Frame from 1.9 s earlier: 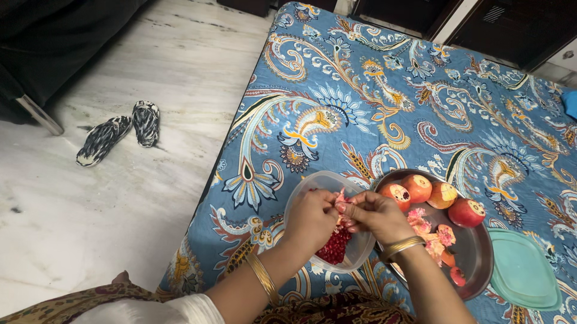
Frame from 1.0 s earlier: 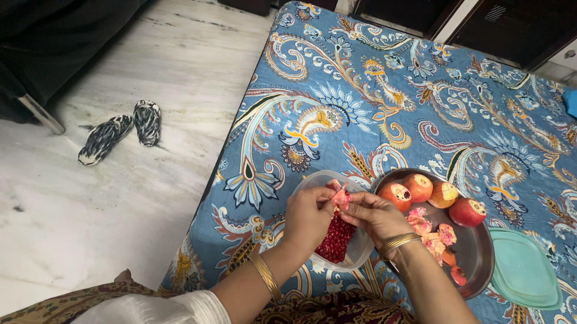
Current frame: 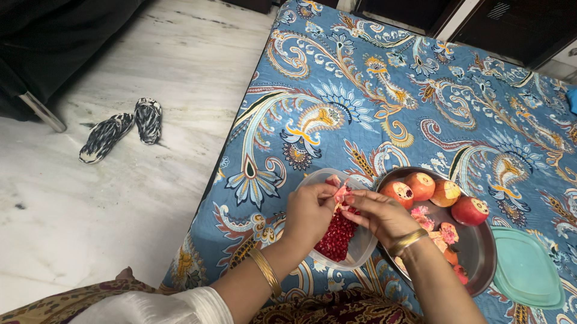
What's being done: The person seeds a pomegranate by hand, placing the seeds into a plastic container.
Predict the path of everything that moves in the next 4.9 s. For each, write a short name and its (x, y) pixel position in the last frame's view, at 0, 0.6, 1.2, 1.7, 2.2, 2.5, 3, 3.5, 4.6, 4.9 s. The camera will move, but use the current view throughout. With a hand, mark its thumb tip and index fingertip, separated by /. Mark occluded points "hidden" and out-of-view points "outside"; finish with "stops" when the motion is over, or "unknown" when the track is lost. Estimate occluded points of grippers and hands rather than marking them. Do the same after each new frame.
left hand: (335, 197)/(336, 191) (336, 194)/(338, 190) (335, 192)/(336, 185) (329, 189)/(330, 184) (329, 188)/(328, 183) (334, 194)/(332, 186) (340, 197)/(337, 189) (331, 196)/(333, 187) (336, 195)/(335, 182) (339, 197)/(337, 181)

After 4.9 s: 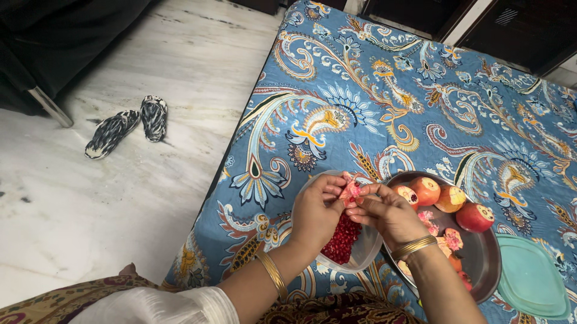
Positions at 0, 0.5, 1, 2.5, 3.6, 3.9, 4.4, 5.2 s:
pomegranate segment: (350, 191) (350, 191) (348, 191) (354, 191) (344, 215) stops
left hand: (346, 198)/(344, 182) (345, 197)/(343, 182) (343, 196)/(340, 182) (347, 194)/(346, 192) (346, 204)/(340, 204) (340, 196)/(338, 194) (332, 201)/(337, 199) (337, 196)/(333, 197)
right hand: (363, 200)/(360, 192) (362, 202)/(359, 191) (365, 202)/(359, 191) (366, 210)/(365, 196) (353, 217)/(356, 206) (351, 216)/(354, 203) (346, 203)/(343, 206) (365, 194)/(358, 203)

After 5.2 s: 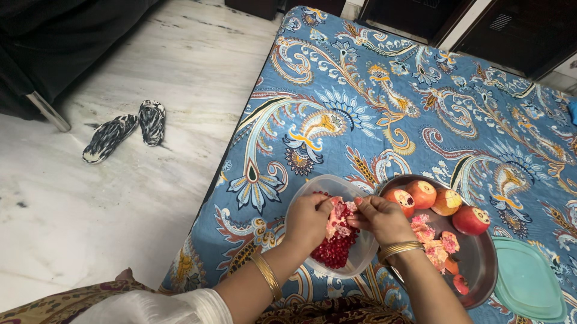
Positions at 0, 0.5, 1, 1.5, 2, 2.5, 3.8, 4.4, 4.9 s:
right hand: (361, 200)/(355, 208) (365, 198)/(360, 207) (405, 203)/(406, 209) (425, 208)/(422, 203) (366, 210)/(358, 203) (342, 219)/(340, 208) (347, 215)/(343, 208) (352, 213)/(344, 202) (348, 219)/(341, 199)

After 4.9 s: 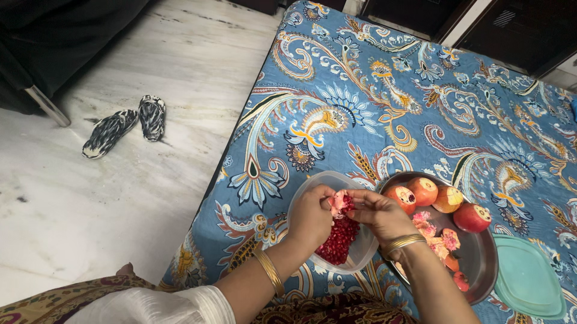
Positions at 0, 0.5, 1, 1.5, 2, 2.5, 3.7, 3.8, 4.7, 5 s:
left hand: (330, 200)/(333, 196) (338, 196)/(334, 196) (336, 202)/(334, 194) (339, 202)/(335, 198) (336, 204)/(335, 198) (337, 202)/(336, 196) (339, 197)/(334, 188) (336, 194)/(335, 185) (343, 199)/(338, 200) (339, 203)/(334, 193)
right hand: (351, 214)/(343, 194) (357, 208)/(349, 198) (352, 203)/(344, 199) (352, 201)/(345, 199) (357, 207)/(348, 198) (357, 198)/(348, 199) (366, 205)/(355, 197) (363, 202)/(353, 199) (355, 212)/(353, 198) (355, 206)/(353, 198)

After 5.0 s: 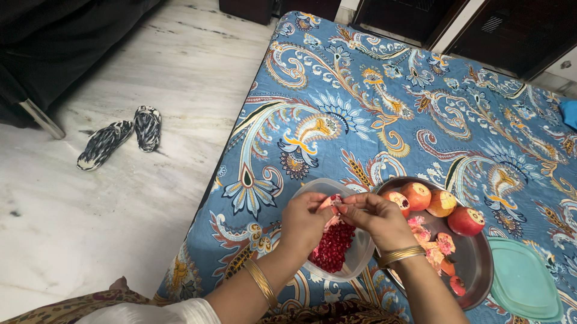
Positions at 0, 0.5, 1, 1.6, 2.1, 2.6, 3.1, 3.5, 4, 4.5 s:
pomegranate segment: (331, 208) (330, 209) (331, 213) (339, 212) (342, 216) (340, 210) stops
left hand: (332, 209)/(327, 199) (332, 214)/(330, 200) (330, 216)/(330, 203) (336, 212)/(334, 206) (334, 214)/(338, 210) (329, 209)/(330, 205) (335, 203)/(334, 201) stops
right hand: (348, 211)/(346, 203) (341, 216)/(340, 203) (343, 212)/(337, 207) (351, 212)/(345, 204) (353, 208)/(349, 207) (353, 211)/(351, 207) (351, 217)/(346, 205) (352, 212)/(345, 203) (347, 213)/(340, 203) (359, 205)/(347, 202)

